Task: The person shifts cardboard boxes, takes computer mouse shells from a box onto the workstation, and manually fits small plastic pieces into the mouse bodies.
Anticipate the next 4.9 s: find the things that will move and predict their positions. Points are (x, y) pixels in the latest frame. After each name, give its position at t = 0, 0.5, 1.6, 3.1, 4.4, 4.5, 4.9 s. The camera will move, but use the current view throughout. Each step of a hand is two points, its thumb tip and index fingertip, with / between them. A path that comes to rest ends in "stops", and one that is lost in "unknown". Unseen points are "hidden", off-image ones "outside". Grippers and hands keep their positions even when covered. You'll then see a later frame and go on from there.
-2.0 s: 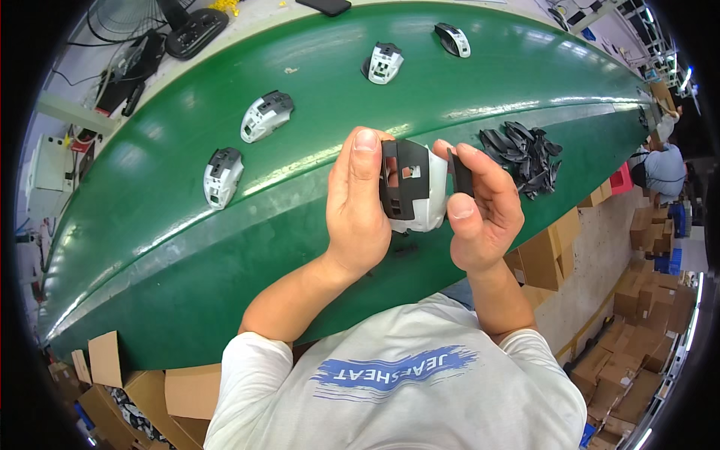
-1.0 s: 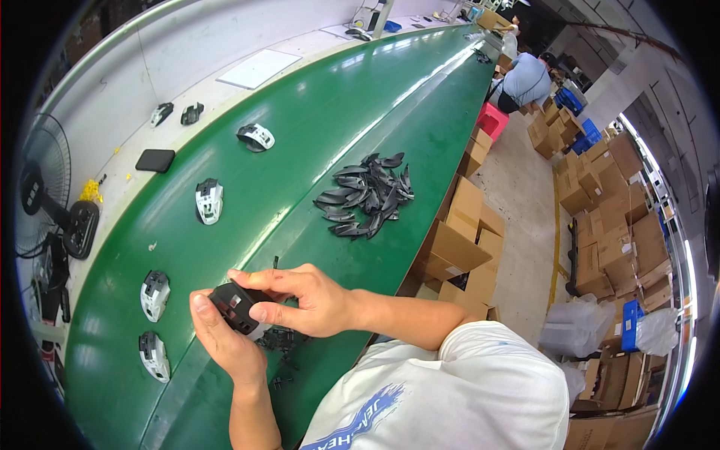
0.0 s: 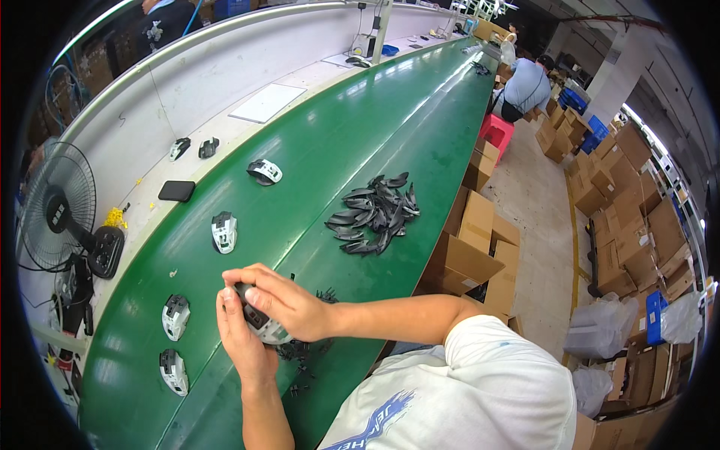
white and black mouse shell: (262, 316) (271, 316) (303, 309) (309, 299) (327, 293) (329, 295) (333, 291)
curved black side panel: hidden hidden (316, 292) (316, 282) (339, 280) (341, 284) (344, 289)
left hand: (227, 289)/(241, 281) (235, 287)/(251, 283) (269, 280)/(283, 274) (279, 271)/(297, 264) (304, 269)/(317, 273) (311, 275)/(321, 278) (311, 264)/(325, 275)
right hand: (253, 294)/(230, 270) (258, 276)/(234, 267) (285, 271)/(265, 268) (291, 256)/(285, 253) (338, 255)/(309, 249) (339, 258)/(310, 255) (341, 261)/(314, 260)

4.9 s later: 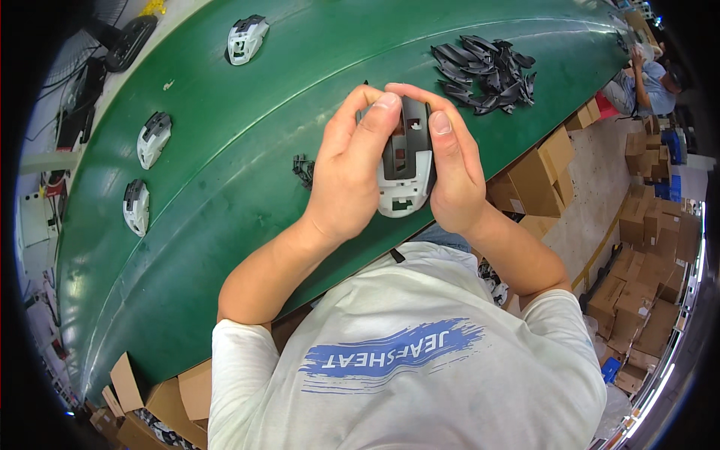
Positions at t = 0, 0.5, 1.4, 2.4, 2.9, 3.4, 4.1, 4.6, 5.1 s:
white and black mouse shell: (403, 157) (394, 172) (413, 118) (354, 83) (351, 81) (436, 78) (422, 78) stops
curved black side panel: (427, 167) (422, 173) (429, 138) hidden hidden hidden hidden hidden hidden
white and black mouse shell: (153, 139) (153, 139) (153, 139) (153, 139) (153, 139) (153, 139) (130, 159) (112, 161) (133, 227)
white and black mouse shell: (246, 39) (246, 39) (246, 39) (246, 39) (246, 39) (246, 39) (246, 39) (182, 69) (180, 108)
white and black mouse shell: hidden outside outside outside outside outside (268, 2) hidden hidden
left hand: (390, 98)/(402, 125) (353, 108)/(385, 113) (429, 168)/(373, 68) (297, 54)/(368, 57) (322, 94)/(352, 66) (141, 170)/(118, 161) (137, 174)/(122, 152) (123, 176)/(103, 164) (149, 240)/(121, 227)
right hand: (442, 117)/(393, 94) (424, 87)/(347, 94) (463, 73)/(399, 63) (409, 124)/(400, 104) (362, 147)/(378, 68) (435, 102)/(455, 60) (261, 12)/outside (179, 86)/(193, 45) (185, 126)/(171, 101)

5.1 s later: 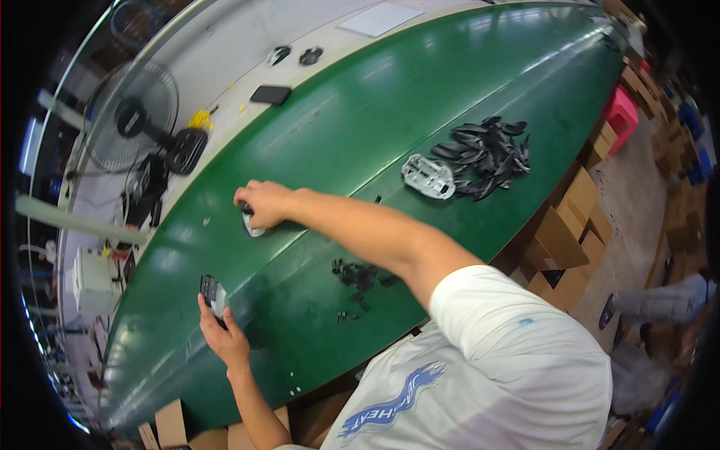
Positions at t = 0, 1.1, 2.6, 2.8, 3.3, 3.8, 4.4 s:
white and black mouse shell: (429, 177) (429, 177) (429, 177) (429, 177) (429, 177) (429, 177) (411, 169)
white and black mouse shell: (252, 219) (561, 308) (527, 353) hidden hidden hidden hidden
left hand: (223, 311)/(199, 298) (516, 319)/(532, 276) (534, 312)/(528, 304) (504, 314)/(500, 306) (465, 326)/(470, 303) (253, 273)/(257, 266) (358, 216)/(358, 198)
right hand: (252, 227)/(238, 207) (546, 308)/(548, 280) (536, 347)/(532, 342) (532, 359)/(524, 359) (500, 302)/(500, 297) (497, 224)/(498, 209) (433, 186)/(431, 179)

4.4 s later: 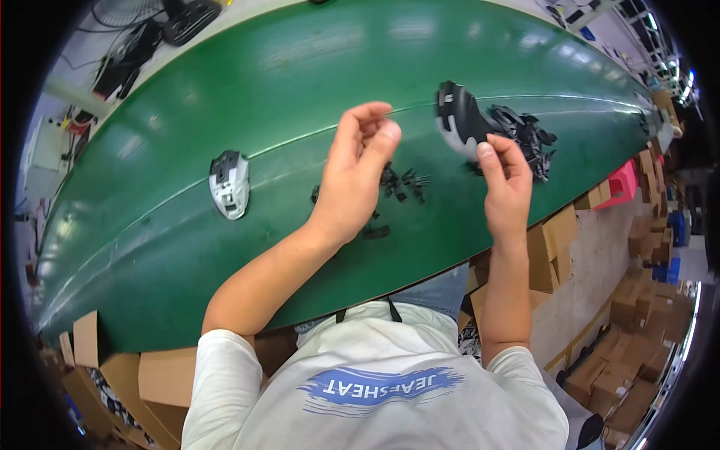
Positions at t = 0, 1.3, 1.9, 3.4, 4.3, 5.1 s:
white and black mouse shell: (461, 119) (356, 132) (338, 104) (398, 153) (412, 172) (413, 158)
small black plastic insert: (417, 184) hidden (424, 179) (403, 143) (414, 160) (413, 155)
left hand: (398, 137)/(399, 119) (311, 83)/(381, 77) (292, 51)/(365, 48) (350, 93)/(425, 98) (388, 107)/(446, 127) (375, 92)/(446, 108)
right hand: (481, 148)/(478, 140) (372, 197)/(424, 116) (431, 189)/(443, 181) (412, 153)/(422, 148) (422, 168)/(431, 162) (413, 220)/(420, 187)

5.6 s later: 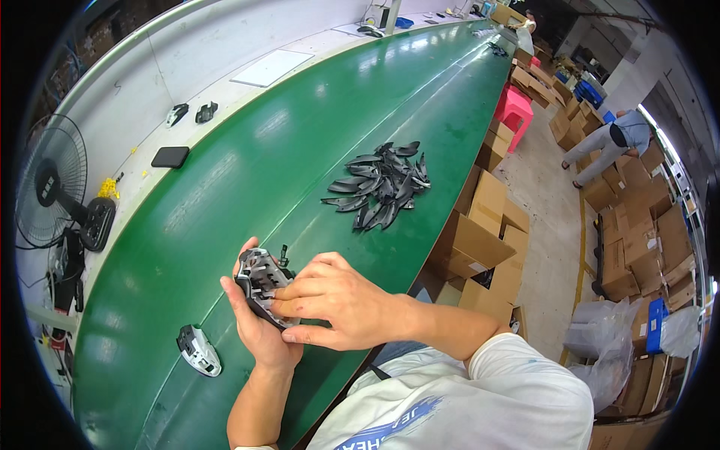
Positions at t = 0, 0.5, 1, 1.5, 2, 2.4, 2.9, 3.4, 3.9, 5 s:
white and black mouse shell: (266, 288) (254, 283) (253, 297) (272, 280) (269, 280) (281, 282) (281, 305) (252, 439) outside outside
left hand: (219, 277)/(256, 240) (208, 276)/(245, 236) (208, 297)/(238, 247) (243, 272)/(260, 237) (248, 273)/(259, 235) (256, 279)/(270, 236) (258, 306)/(262, 269) (216, 448)/(222, 418) outside outside
right hand: (291, 335)/(276, 305) (280, 336)/(267, 307) (287, 345)/(269, 320) (300, 328)/(285, 301) (298, 324)/(286, 297) (308, 327)/(295, 304) (313, 342)/(297, 324) (302, 333)/(287, 331) (292, 268)/(280, 269) (303, 243)/(292, 238)

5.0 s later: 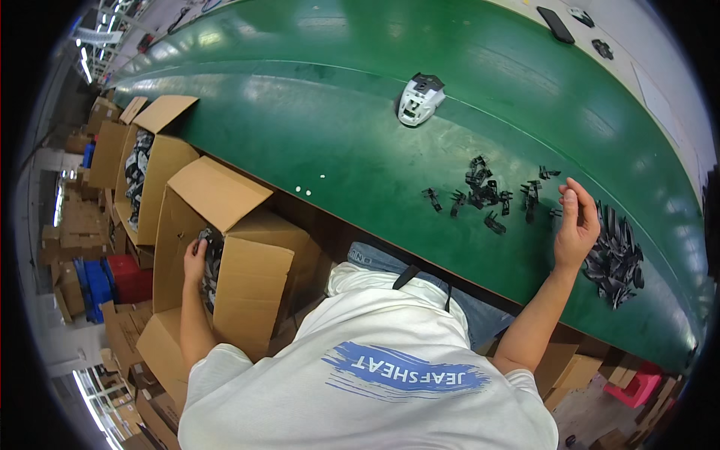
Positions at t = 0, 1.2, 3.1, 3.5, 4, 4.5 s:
white and black mouse shell: (420, 99) (424, 88) outside outside (558, 18) outside
small black plastic insert: hidden hidden hidden (505, 116) (540, 68) (534, 81)
left hand: (209, 238)/(203, 237) (417, 102)/(409, 67) outside outside outside outside
right hand: (570, 195)/(570, 181) (559, 175)/(562, 171) (482, 154)/(477, 144) (504, 131)/(500, 122) (541, 85)/(541, 72) (535, 90)/(530, 68)

